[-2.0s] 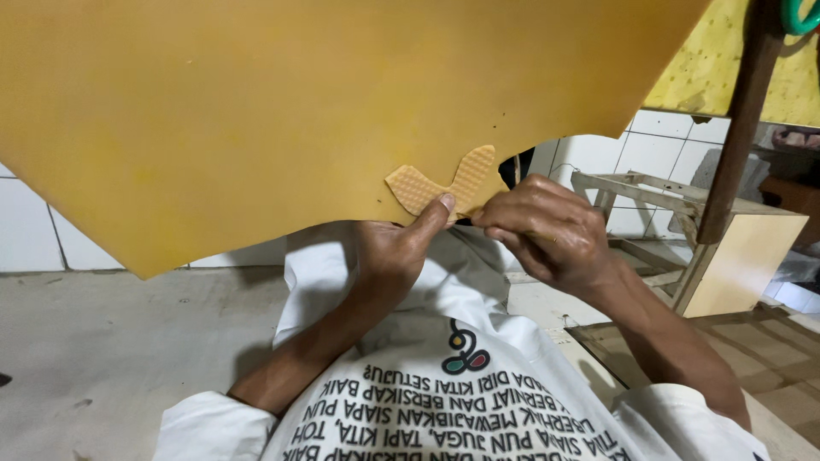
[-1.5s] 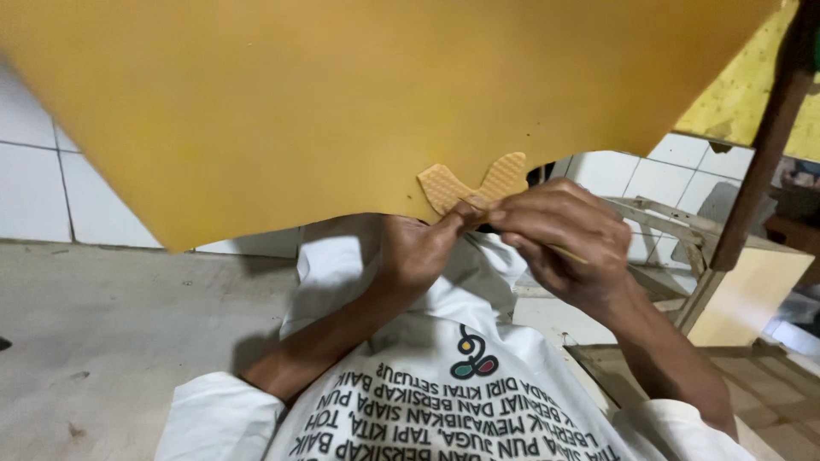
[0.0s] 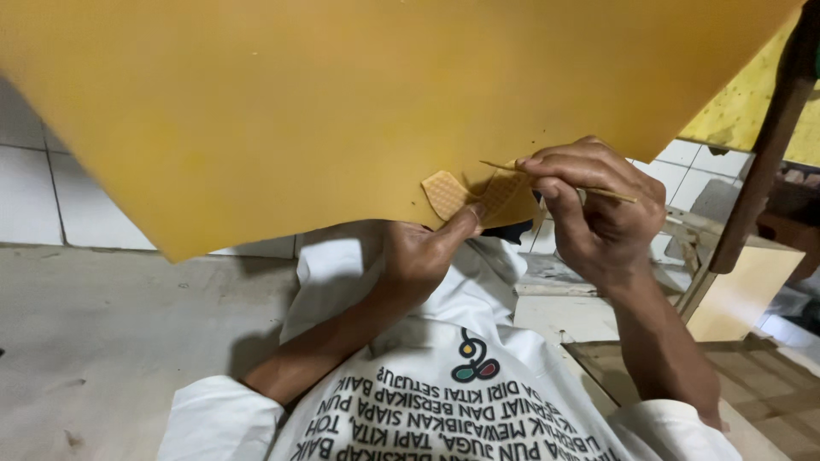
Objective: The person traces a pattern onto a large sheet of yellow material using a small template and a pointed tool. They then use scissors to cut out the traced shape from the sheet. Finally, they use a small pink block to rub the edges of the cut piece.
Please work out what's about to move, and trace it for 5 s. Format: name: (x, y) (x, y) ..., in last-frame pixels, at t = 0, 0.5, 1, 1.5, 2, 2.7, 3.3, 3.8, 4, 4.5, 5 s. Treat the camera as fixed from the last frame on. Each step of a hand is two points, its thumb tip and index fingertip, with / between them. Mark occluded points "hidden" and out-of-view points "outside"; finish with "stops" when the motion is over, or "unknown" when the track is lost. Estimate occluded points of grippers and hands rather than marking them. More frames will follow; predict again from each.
small curved textured template: (477, 202) (452, 200) (465, 203) (477, 202) (473, 204) (469, 206) (458, 199) stops
thin pointed yellow stick: (559, 182) (519, 202) (535, 200) (512, 196) (490, 192) (523, 215) (497, 214) (497, 216) (498, 216) (502, 218) (509, 218)
left hand: (479, 239)/(465, 200) (481, 224)/(467, 187) (475, 235)/(461, 195) (485, 221)/(474, 187) (460, 223)/(454, 190) (431, 199)/(442, 179) (419, 195)/(446, 184) (421, 195)/(443, 184) (423, 196)/(443, 185) (422, 195)/(434, 181) (422, 191)/(437, 179)
right hand: (544, 187)/(529, 178) (493, 200)/(480, 198) (513, 199)/(502, 200) (511, 235)/(503, 228) (489, 216)/(483, 222) (510, 216)/(485, 212) (483, 217)/(468, 211) (483, 217)/(462, 215) (479, 219)/(462, 215) (485, 216)/(468, 221) (489, 220)/(468, 228)

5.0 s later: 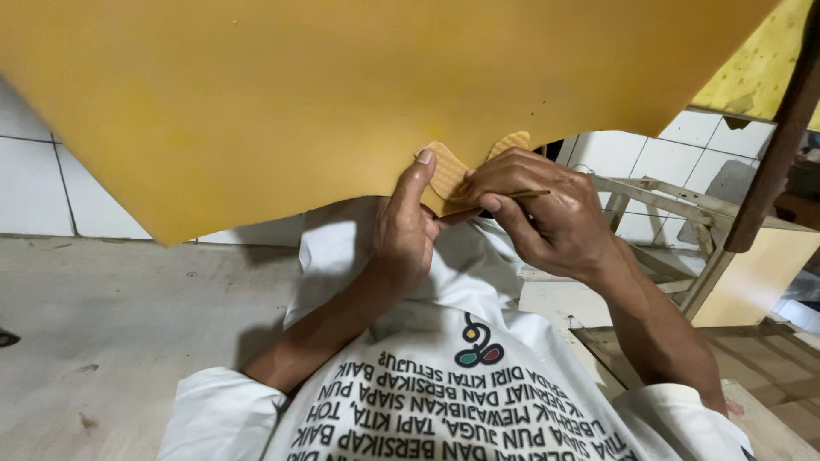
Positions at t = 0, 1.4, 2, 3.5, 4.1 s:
large yellow rubber sheet: (359, 79) (355, 66) (356, 10) (350, 67) (354, 72)
small curved textured template: (455, 177) (524, 198) outside (754, 44) (754, 44)
thin pointed yellow stick: (510, 195) (562, 169) outside (500, 163) (514, 161)
left hand: (422, 172)/(438, 159) (385, 162)/(431, 141) (384, 162)/(443, 148) (390, 171)/(440, 178) (386, 178)/(411, 169)
right hand: (489, 197)/(468, 206) (552, 227)/(552, 216) outside (477, 180)/(468, 197) (478, 192)/(467, 209)

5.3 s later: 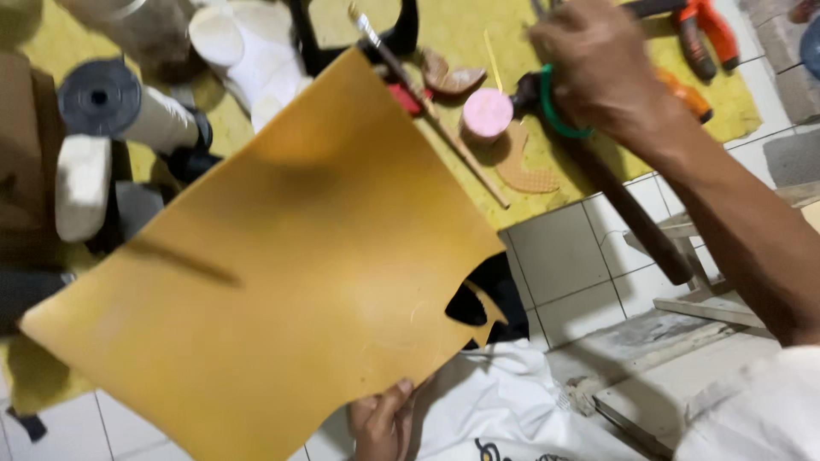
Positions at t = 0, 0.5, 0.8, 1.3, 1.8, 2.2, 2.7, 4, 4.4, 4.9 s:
large yellow rubber sheet: (282, 269) (272, 278) (271, 291) (285, 299) (278, 295) (286, 288) (284, 284) (284, 268) stops
scissors with red and green handles: (553, 70) (537, 205) (526, 288) (509, 428) (451, 392) (458, 388) (455, 384) (448, 365) (451, 365) (448, 357)
left hand: (408, 388)/(388, 348) (419, 374)/(404, 339) (407, 363)/(398, 334) (409, 361)/(411, 346) (409, 359)/(396, 329) (406, 357)/(394, 326) (407, 358)/(394, 331) (407, 357)/(394, 330) (408, 357)/(392, 329) (406, 360)/(396, 334)

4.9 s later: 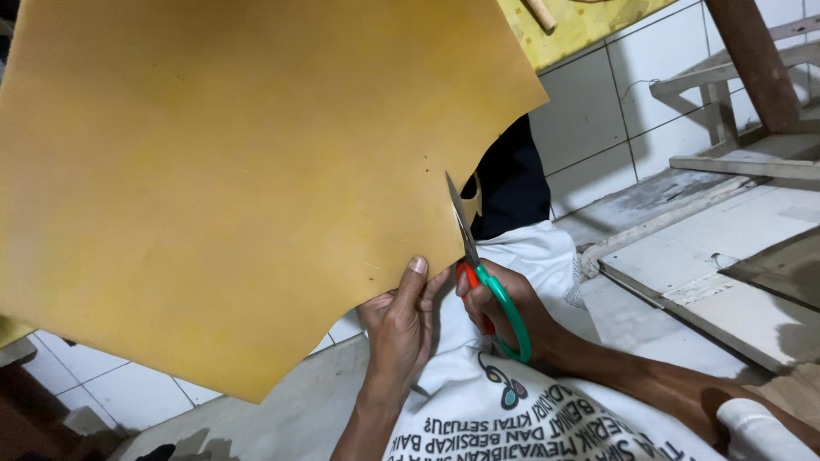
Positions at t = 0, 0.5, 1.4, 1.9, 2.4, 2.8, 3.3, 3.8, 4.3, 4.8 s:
large yellow rubber sheet: (250, 166) (255, 166) (257, 172) (261, 181) (258, 193) (245, 182) (261, 183) (263, 177) (269, 180) (267, 183)
scissors with red and green handles: (473, 259) (472, 253) (477, 247) (492, 241) (523, 244) outside (665, 175) (584, 210) (532, 201) (531, 201)
left hand: (421, 266)/(405, 236) (422, 269)/(409, 241) (420, 273)/(407, 245) (423, 276)/(416, 249) (423, 278)/(409, 245) (423, 288)/(407, 313) (418, 302)/(414, 307) (418, 291)/(395, 256) (421, 287)/(400, 253) (423, 287)/(403, 255)
right hand: (477, 294)/(463, 302) (482, 287)/(461, 298) (486, 281)/(481, 298) (507, 272)/(505, 290) (564, 278)/(537, 286) (638, 73)/(679, 21) (679, 247)/(676, 199) (603, 266)/(610, 198) (549, 245)/(583, 185) (558, 234)/(578, 178)

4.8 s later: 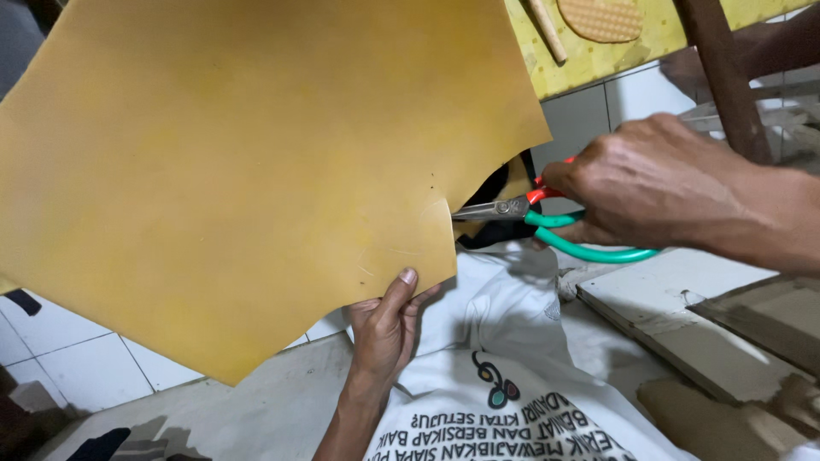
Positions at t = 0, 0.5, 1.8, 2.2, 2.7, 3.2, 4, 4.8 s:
large yellow rubber sheet: (269, 160) (258, 158) outside outside (409, 42) (411, 50) (413, 52) (417, 58)
scissors with red and green handles: (523, 207) outside outside outside (580, 187) (451, 254) (426, 236) (438, 237)
left hand: (410, 280)/(394, 248) (416, 279)/(410, 249) (343, 309)/(336, 259) (282, 195)/(266, 175) (300, 186)/(285, 201) (300, 186)/(285, 165) (322, 199)/(308, 189) (326, 204)/(292, 248)
right hand: (545, 240)/(568, 190) (676, 50)/outside outside outside (601, 254)/(556, 247) (484, 282)/(470, 317) (428, 246)/(441, 312) (489, 243)/(437, 312)

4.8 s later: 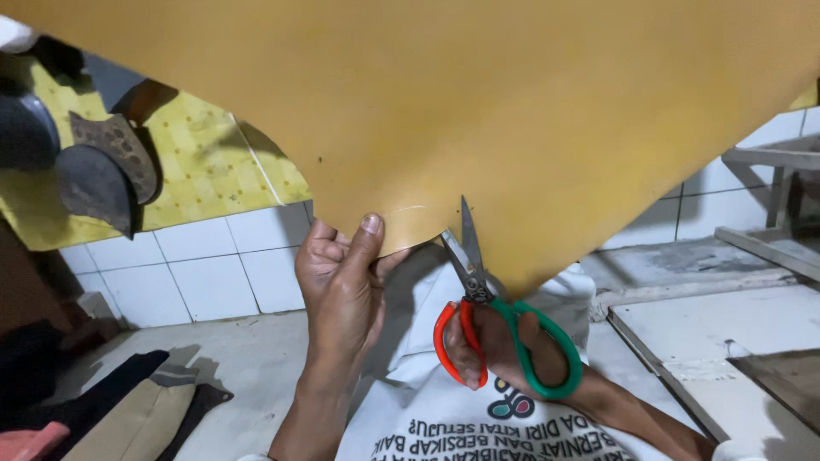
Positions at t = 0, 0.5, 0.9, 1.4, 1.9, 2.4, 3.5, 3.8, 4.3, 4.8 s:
large yellow rubber sheet: (493, 96) (488, 102) (493, 97) (490, 98) (487, 95) (473, 96) (472, 83) (470, 85) (444, 87) (428, 88)
scissors with red and green handles: (480, 292) (479, 288) (481, 286) (478, 279) (480, 278) (479, 279) (468, 272) (491, 272) (508, 268) (504, 260)
left hand: (375, 229)/(337, 267) (377, 226)/(367, 214) (378, 230)/(370, 216) (374, 236)/(366, 224) (371, 227)/(364, 208) (369, 245)/(262, 223) (358, 249)/(329, 208) (355, 249)/(328, 209) (349, 253)/(330, 207) (341, 254)/(327, 208)
right hand: (532, 320)/(465, 360) (525, 315)/(456, 354) (496, 318)/(467, 332) (494, 313)/(473, 330) (505, 318)/(489, 329) (498, 317)/(494, 332) (484, 308)/(485, 326) (502, 312)/(497, 319) (522, 296)/(527, 316) (518, 297)/(541, 302)

